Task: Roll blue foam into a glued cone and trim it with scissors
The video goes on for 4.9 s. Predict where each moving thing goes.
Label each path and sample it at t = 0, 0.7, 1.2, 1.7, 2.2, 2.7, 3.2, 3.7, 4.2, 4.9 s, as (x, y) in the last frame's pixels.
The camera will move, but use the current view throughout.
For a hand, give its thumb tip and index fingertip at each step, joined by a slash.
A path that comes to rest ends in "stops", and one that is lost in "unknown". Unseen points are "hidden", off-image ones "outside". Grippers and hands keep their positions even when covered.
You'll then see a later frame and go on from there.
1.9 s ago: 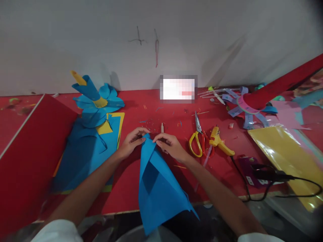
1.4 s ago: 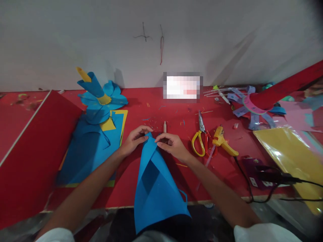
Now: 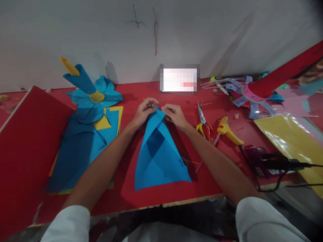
blue foam sheet: (159, 155) (166, 152) (165, 151) (166, 149) (167, 147) (168, 143) (169, 144) (163, 153) (163, 154) (166, 149)
left hand: (157, 109)/(157, 104) (157, 107)/(155, 101) (156, 105)/(153, 98) (156, 105)/(152, 97) (153, 103)/(151, 96) (150, 101)/(147, 95) (150, 101)/(147, 95) (154, 104)/(152, 98) stops
right hand: (163, 106)/(165, 115) (162, 107)/(166, 114) (163, 105)/(168, 114) (161, 107)/(167, 114) (164, 104)/(171, 112) (161, 108)/(166, 114) (160, 108)/(166, 115) (157, 118)/(164, 121) (155, 120)/(162, 120) (156, 118)/(153, 114)

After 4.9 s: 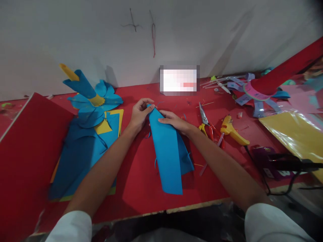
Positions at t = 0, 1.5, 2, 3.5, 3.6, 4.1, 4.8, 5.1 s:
blue foam sheet: (169, 152) (172, 152) (174, 151) (170, 161) (174, 159) (193, 155) stops
left hand: (156, 106)/(152, 103) (153, 105)/(151, 98) (154, 106)/(152, 99) (155, 108)/(155, 102) (154, 106)/(154, 102) (155, 117)/(156, 102) (158, 118)/(157, 104) (158, 118)/(158, 104)
right hand: (157, 120)/(153, 116) (163, 111)/(163, 111) (166, 108)/(167, 106) (156, 121)/(152, 116) (156, 123)/(152, 116) (162, 117)/(155, 112) (161, 115)/(155, 115) (161, 117)/(156, 115)

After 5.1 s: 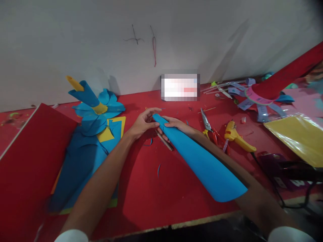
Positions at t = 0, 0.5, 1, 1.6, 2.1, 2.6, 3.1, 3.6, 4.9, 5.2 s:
blue foam sheet: (198, 161) (198, 161) (201, 159) (195, 157) (185, 157) (176, 160) stops
right hand: (163, 124)/(158, 122) (162, 126)/(156, 121) (164, 122)/(157, 117) (162, 122)/(156, 126) (162, 122)/(156, 123) (157, 122)/(162, 123) (159, 119)/(161, 122) (158, 121)/(162, 123) (161, 123)/(164, 124) (162, 123)/(165, 123)

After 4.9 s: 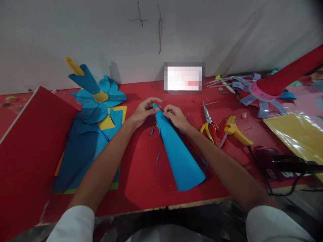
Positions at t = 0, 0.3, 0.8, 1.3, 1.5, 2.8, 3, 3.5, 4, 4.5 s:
blue foam sheet: (178, 151) (176, 151) (179, 149) (179, 149) (178, 149) (174, 143) (175, 143) (176, 143) stops
left hand: (161, 110)/(160, 102) (160, 109)/(159, 103) (160, 110)/(159, 104) (160, 111)/(159, 103) (159, 109)/(158, 102) (158, 104)/(154, 99) (158, 103)/(154, 99) (158, 103)/(155, 100) (160, 105)/(156, 101) (157, 101)/(155, 101)
right hand: (163, 114)/(166, 114) (164, 113)/(166, 114) (164, 107)/(169, 114) (165, 113)/(168, 116) (165, 113)/(167, 116) (159, 113)/(158, 115) (157, 117)/(156, 117) stops

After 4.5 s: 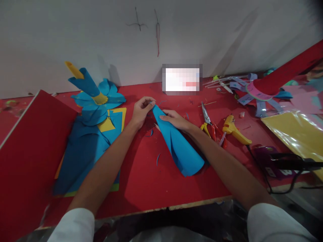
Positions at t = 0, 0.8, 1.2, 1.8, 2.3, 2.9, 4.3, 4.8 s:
blue foam sheet: (177, 143) (179, 144) (179, 141) (176, 138) (168, 126) (153, 114) (158, 120) (161, 122)
left hand: (156, 102)/(154, 102) (154, 101)/(154, 102) (149, 98)/(149, 98) (160, 100)/(166, 108) (147, 92)/(149, 96) (119, 75)/(123, 88) (126, 79)/(129, 92) (132, 78)/(134, 93)
right hand: (158, 117)/(158, 117) (158, 118)/(158, 118) (159, 117)/(158, 116) (163, 110)/(159, 112) (164, 106)/(163, 115) (182, 106)/(183, 117) unknown

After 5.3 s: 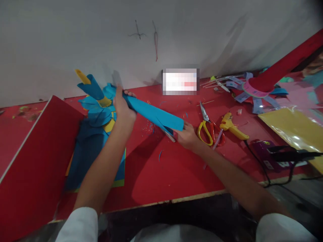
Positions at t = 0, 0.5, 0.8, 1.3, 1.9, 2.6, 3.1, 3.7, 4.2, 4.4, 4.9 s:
blue foam sheet: (152, 113) (162, 132) (168, 134) (171, 131) (171, 130) (171, 132) (172, 132) (173, 132) (174, 133) (175, 137) (176, 134)
left hand: (119, 80)/(123, 91) (155, 85)/(152, 97) (164, 92)/(160, 103) (160, 95)/(160, 99) (161, 96)/(159, 100) (163, 89)/(171, 96) (166, 92)/(165, 99) (166, 97)/(164, 102) (166, 96)/(164, 102) (169, 99)/(166, 106) (166, 101)/(164, 108)

